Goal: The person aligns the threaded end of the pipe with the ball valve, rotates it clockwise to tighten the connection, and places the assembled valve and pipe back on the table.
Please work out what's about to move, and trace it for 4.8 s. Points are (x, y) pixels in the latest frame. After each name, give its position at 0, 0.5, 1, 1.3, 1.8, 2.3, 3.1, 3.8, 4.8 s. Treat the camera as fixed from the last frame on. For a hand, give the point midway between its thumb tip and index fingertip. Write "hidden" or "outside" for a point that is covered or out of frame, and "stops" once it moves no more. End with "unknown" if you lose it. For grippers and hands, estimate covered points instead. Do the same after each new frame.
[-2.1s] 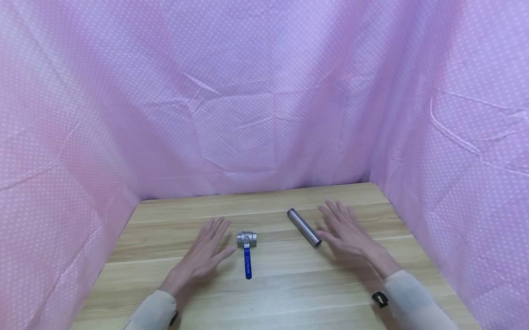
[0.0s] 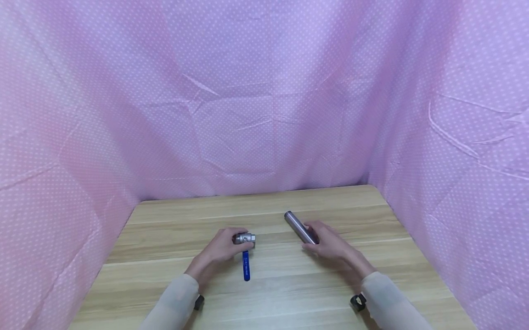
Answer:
steel ball valve with blue handle: (246, 240) (246, 241) (245, 240) (245, 240) (247, 236) (243, 227) (247, 211) (247, 217) (248, 220)
threaded steel pipe: (302, 229) (302, 229) (302, 227) (305, 222) (305, 221) (305, 209) (306, 203) (303, 209) (302, 213)
left hand: (249, 242) (249, 243) (246, 240) (245, 239) (247, 237) (242, 227) (245, 212) (246, 217) (246, 221)
right hand: (302, 238) (304, 238) (306, 238) (311, 230) (314, 223) (318, 211) (326, 204) (323, 209) (322, 213)

